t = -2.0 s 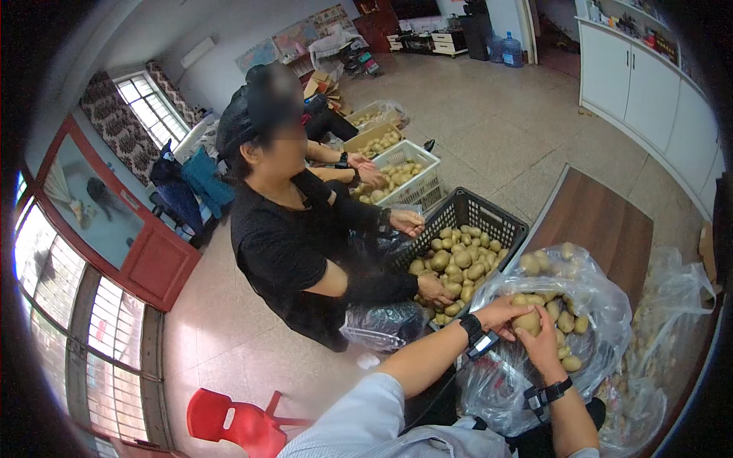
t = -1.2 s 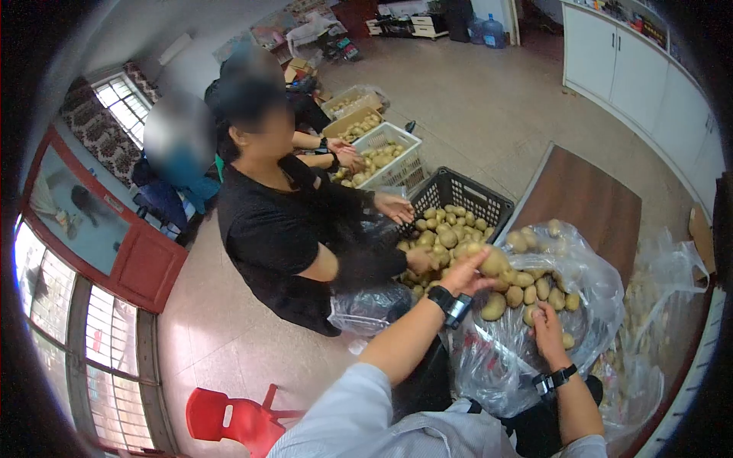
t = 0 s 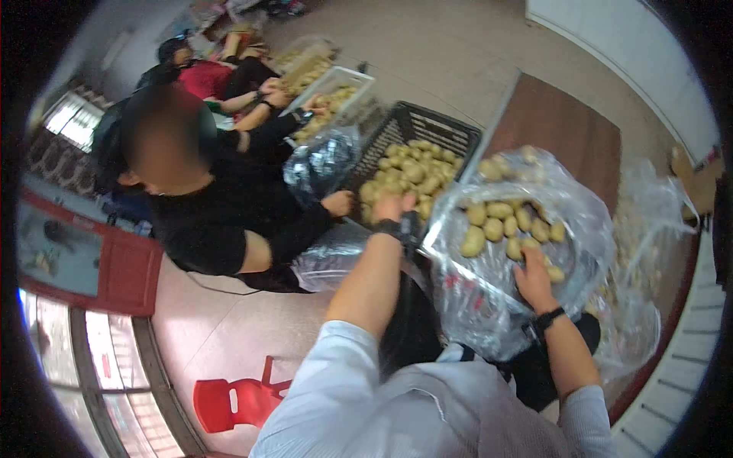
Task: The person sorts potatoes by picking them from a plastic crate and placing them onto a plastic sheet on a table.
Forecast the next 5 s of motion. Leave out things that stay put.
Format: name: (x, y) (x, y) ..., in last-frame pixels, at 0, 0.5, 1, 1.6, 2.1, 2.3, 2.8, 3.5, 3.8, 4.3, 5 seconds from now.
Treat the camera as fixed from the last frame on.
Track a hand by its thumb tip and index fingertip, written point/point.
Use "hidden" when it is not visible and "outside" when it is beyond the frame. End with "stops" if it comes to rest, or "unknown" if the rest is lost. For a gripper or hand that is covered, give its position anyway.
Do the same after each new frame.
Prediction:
large oval potato: (390, 202) (379, 213) stops
small yellow potato: (530, 246) (526, 247) (508, 248) (494, 240) (462, 204) (449, 197) (420, 193) hidden hidden hidden hidden
oval yellow potato: hidden hidden hidden hidden hidden hidden hidden (518, 255) (518, 254) (497, 246) (484, 245)
left hand: (397, 190)/(396, 196) (433, 182)/(438, 187) (469, 203)/(469, 208) (503, 224)/(498, 241) (458, 187)/(465, 195) (443, 184)/(449, 190) (413, 184)/(419, 183) (411, 199)/(403, 200) (410, 199)/(403, 204) (458, 196)/(458, 198) (496, 230)/(494, 239)
right hand: (518, 269)/(524, 249) (510, 264)/(511, 244) (505, 253)/(511, 240) (491, 239)/(498, 230) (523, 254)/(530, 238) (528, 261)/(532, 240) (523, 268)/(524, 245) (519, 266)/(520, 244) (516, 261)/(518, 241) (497, 252)/(495, 239) (494, 243)/(492, 252)

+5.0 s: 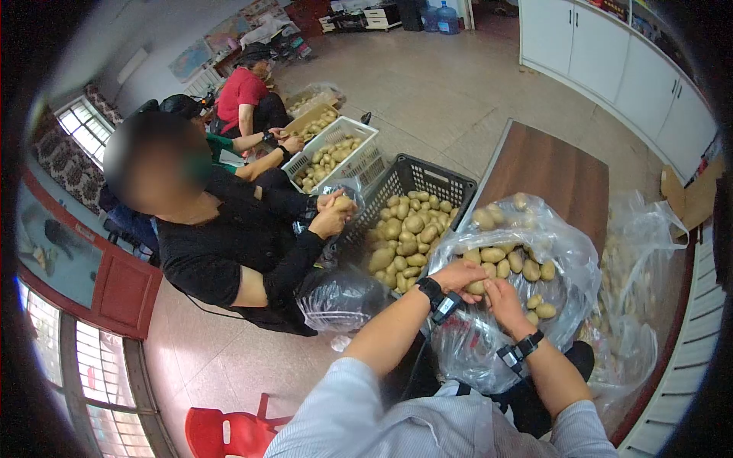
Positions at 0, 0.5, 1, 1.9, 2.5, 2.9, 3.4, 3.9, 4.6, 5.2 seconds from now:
oval yellow potato: (478, 286) (469, 259) (433, 245) (416, 248) hidden hidden hidden hidden hidden hidden
small yellow potato: hidden hidden (538, 300) (515, 301) (506, 294) (480, 282) (471, 265) (430, 248) hidden hidden
small yellow potato: (546, 310) (546, 310) (546, 310) (546, 310) (546, 310) (546, 310) (546, 310) (539, 306) (527, 300) (519, 304)
left hand: (489, 271)/(487, 280) (473, 251)/(471, 253) (427, 230)/(436, 238) (406, 240)/(406, 248) (451, 248)/(450, 251) (474, 264)/(474, 271) (476, 263)/(477, 267) (429, 237)/(433, 240) (413, 248)/(404, 246) (417, 253)/(406, 252)
right hand: (487, 283)/(485, 292) (515, 299)/(522, 287) (536, 302)/(546, 290) (515, 311)/(520, 295) (502, 299)/(510, 289) (483, 287)/(480, 286) (488, 302)/(491, 291) (530, 314)/(541, 300) (524, 307)/(532, 291) (511, 309)/(522, 294)

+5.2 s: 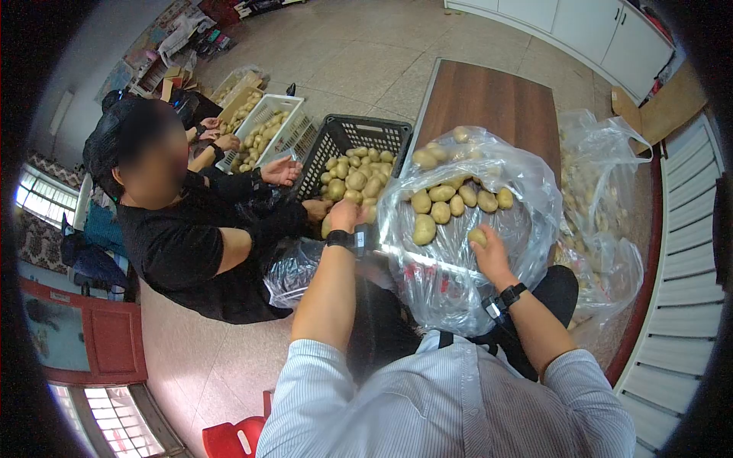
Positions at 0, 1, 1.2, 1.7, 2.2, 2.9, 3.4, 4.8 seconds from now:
small yellow potato: (478, 237) (428, 225) (419, 215) (372, 197) hidden hidden hidden hidden
small yellow potato: (495, 253) (495, 253) (495, 253) hidden hidden (480, 244) (471, 241) (410, 219)
left hand: (362, 208)/(351, 211) (437, 212)/(438, 219) (426, 205)/(427, 210) (382, 205)/(372, 194) (370, 209)/(353, 210) (358, 210)/(348, 211) (357, 215)/(345, 217) (411, 205)/(415, 210)
right hand: (474, 244)/(482, 227) (435, 227)/(434, 219) (453, 236)/(457, 222) (487, 257)/(491, 239) (480, 255)/(479, 240) (478, 252)/(483, 235) (469, 247)/(469, 237) (423, 211)/(421, 216)

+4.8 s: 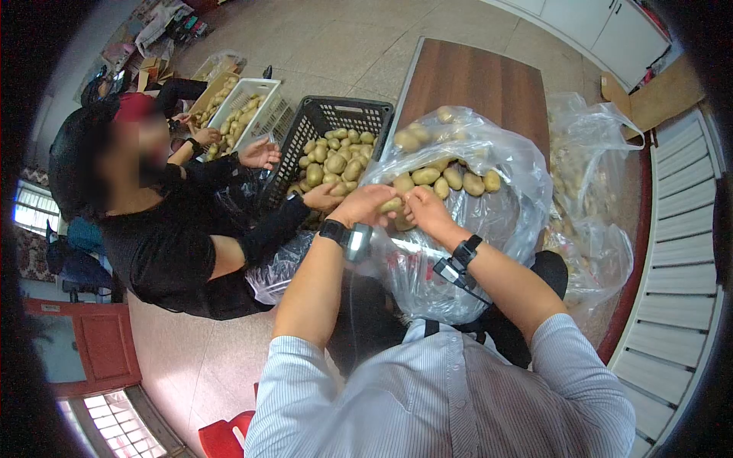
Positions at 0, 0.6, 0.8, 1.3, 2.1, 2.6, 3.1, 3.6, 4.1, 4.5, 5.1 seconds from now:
small yellow potato: (392, 205) (348, 186) (343, 188) hidden hidden hidden hidden hidden hidden hidden hidden
large yellow potato: (403, 221) (408, 211) (414, 215) (431, 223) (438, 233) (437, 225) (418, 223) (406, 216) (376, 196) (343, 190) hidden
left hand: (392, 190)/(397, 195) (344, 176)/(348, 174) (336, 178)/(340, 178) (332, 189)/(332, 188) (349, 198)/(339, 195) (368, 184)/(369, 185) (386, 191)/(385, 195) (397, 198)/(401, 204) (370, 182)/(375, 188) (338, 183)/(341, 186) (339, 188)/(343, 189)
right hand: (406, 196)/(403, 201) (413, 229)/(404, 216) (421, 232)/(413, 222) (441, 238)/(433, 225) (445, 241)/(441, 230) (431, 234)/(436, 220) (414, 233)/(417, 216) (406, 216)/(407, 210) (420, 232)/(425, 232) (443, 255)/(459, 249) (451, 257)/(458, 256)

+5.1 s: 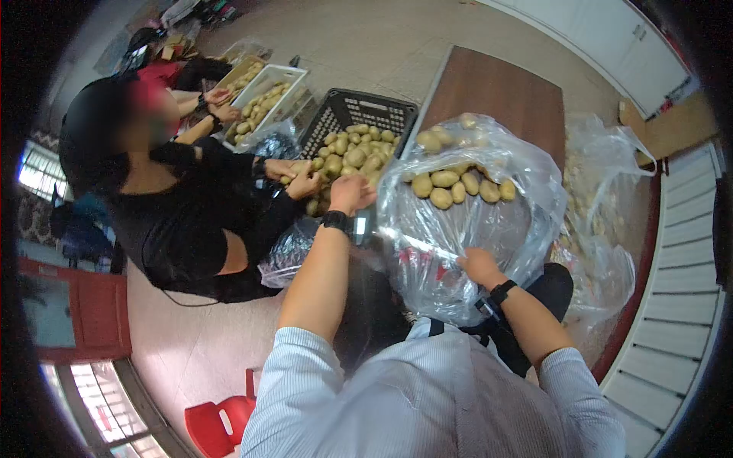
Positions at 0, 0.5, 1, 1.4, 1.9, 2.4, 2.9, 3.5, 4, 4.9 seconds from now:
oval yellow potato: hidden hidden hidden (499, 166) (499, 169) (487, 199) (479, 201) (432, 207) (414, 188) (351, 176)
oblong yellow potato: hidden hidden hidden hidden hidden hidden hidden hidden (458, 212) (470, 226)
left hand: (361, 177)/(364, 179) (410, 196)/(408, 196) (412, 187)/(410, 189) (405, 176)/(404, 173) (404, 170)/(405, 172) (406, 172)/(408, 177) (402, 174)/(405, 179) (432, 190)/(432, 194) (415, 176)/(417, 181) (348, 170)/(353, 174)
right hand: (462, 258)/(469, 258) (455, 273)/(464, 273) (479, 187)/(482, 186) (499, 150)/(505, 146) (500, 175)/(501, 167) (484, 215)/(484, 197) (479, 205)/(479, 191) (445, 196)/(435, 195) (457, 217)/(460, 211) (481, 241)/(482, 223)

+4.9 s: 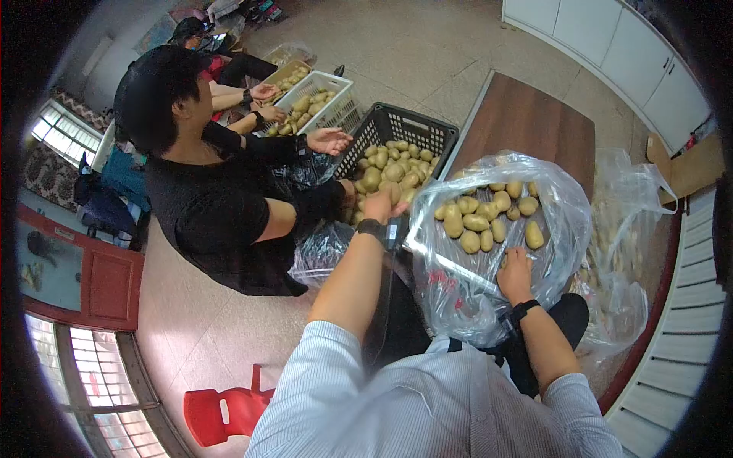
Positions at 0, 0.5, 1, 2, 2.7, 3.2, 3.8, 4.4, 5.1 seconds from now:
oblong yellow potato: (498, 254) (503, 261) (498, 255) (455, 234) (424, 204) (400, 200) hidden hidden hidden
small oval potato: (487, 240) (487, 240) (487, 240) hidden hidden (494, 242) (494, 255) (498, 257) (455, 230)
left hand: (389, 186)/(393, 190) (398, 204)/(381, 208) (401, 186)/(405, 189) (463, 219)/(461, 229) (423, 187)/(428, 197) (394, 186)/(401, 197) (385, 205)/(381, 211) (406, 193)/(410, 195) (450, 209)/(448, 216)
right hand: (507, 269)/(510, 252) (501, 269)/(507, 253) (491, 265)/(501, 251) (456, 239)/(457, 224) (489, 253)/(489, 236) (493, 256)/(491, 246) (497, 264)/(494, 255) (493, 261)/(498, 246) (454, 232)/(452, 226)

